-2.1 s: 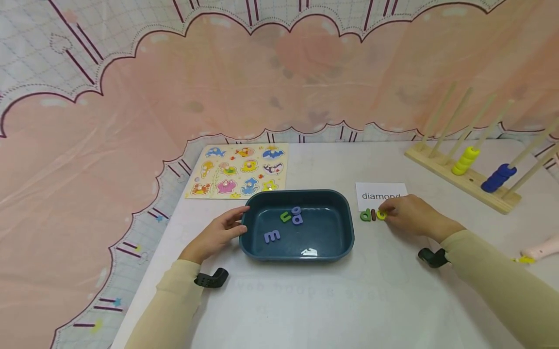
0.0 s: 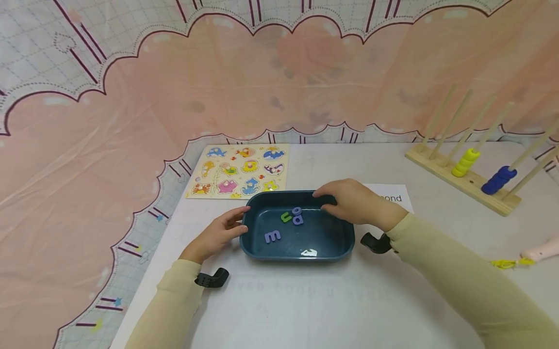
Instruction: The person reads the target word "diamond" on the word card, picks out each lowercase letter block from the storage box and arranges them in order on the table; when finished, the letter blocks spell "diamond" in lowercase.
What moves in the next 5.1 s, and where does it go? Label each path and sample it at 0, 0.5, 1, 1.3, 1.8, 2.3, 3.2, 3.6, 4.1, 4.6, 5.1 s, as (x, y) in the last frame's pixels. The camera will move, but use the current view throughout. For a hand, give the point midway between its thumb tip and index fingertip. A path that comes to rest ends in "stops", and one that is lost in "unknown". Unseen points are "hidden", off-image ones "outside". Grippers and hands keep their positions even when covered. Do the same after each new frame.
purple letter m: (273, 237) (273, 237) (273, 237) (273, 237) (273, 237) (273, 237) (271, 239) (270, 241) (271, 244) (271, 241) (273, 225)
right hand: (313, 203) (291, 209) (276, 215) (272, 223) (268, 228) (268, 235) (268, 235) (267, 238) (266, 241) (267, 239) (271, 224)

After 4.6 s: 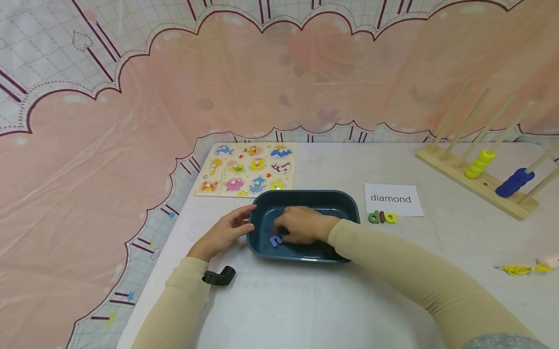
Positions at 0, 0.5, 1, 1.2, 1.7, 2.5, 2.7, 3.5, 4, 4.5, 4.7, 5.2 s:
purple letter m: (277, 240) (280, 224) (304, 212) (319, 206) (350, 203) (398, 207) (402, 210) (405, 218) stops
right hand: (273, 238) (277, 223) (302, 210) (316, 204) (348, 201) (395, 207) (399, 210) (401, 217) (401, 218) (399, 210) (390, 204) (359, 200)

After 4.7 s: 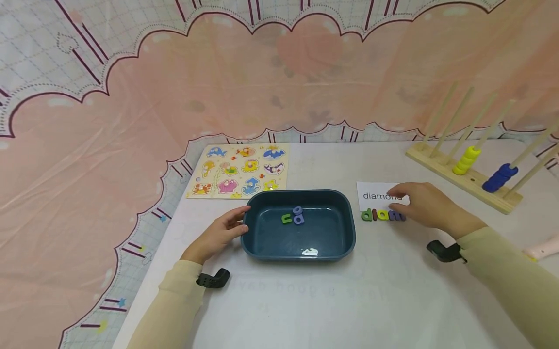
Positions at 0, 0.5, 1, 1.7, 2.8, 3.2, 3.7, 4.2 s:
right hand: (382, 201) (351, 197) (323, 205) (296, 206) (284, 215) stops

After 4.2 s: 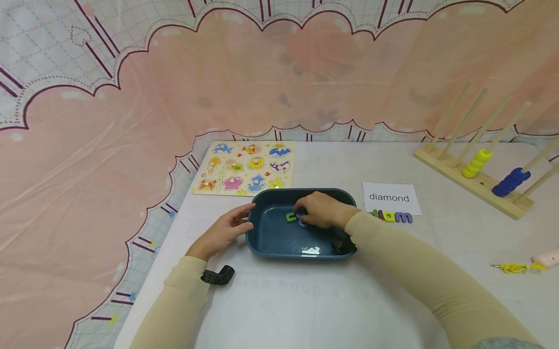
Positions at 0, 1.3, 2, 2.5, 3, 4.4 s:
purple letter o: (300, 211) (323, 202) (360, 203) (385, 205) (406, 208) (417, 214)
right hand: (291, 215) (314, 202) (350, 203) (375, 205) (397, 208) (407, 216)

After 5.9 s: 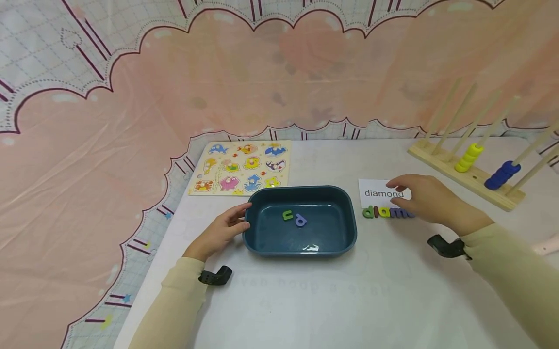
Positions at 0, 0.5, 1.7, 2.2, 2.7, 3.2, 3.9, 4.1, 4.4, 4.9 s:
right hand: (383, 194) (336, 195) (296, 202) (284, 205) (282, 210) (283, 216) (280, 217) (280, 217) (280, 216) (279, 221)

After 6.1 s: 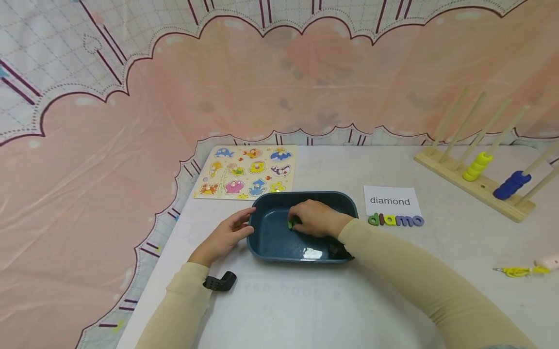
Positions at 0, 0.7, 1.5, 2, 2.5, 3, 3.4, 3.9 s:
green letter n: (292, 224) (293, 214) (321, 200) (349, 199) (383, 204) (413, 210) (426, 213) (432, 217)
right hand: (285, 225) (286, 216) (315, 202) (343, 201) (377, 206) (406, 212) (419, 213) (426, 218)

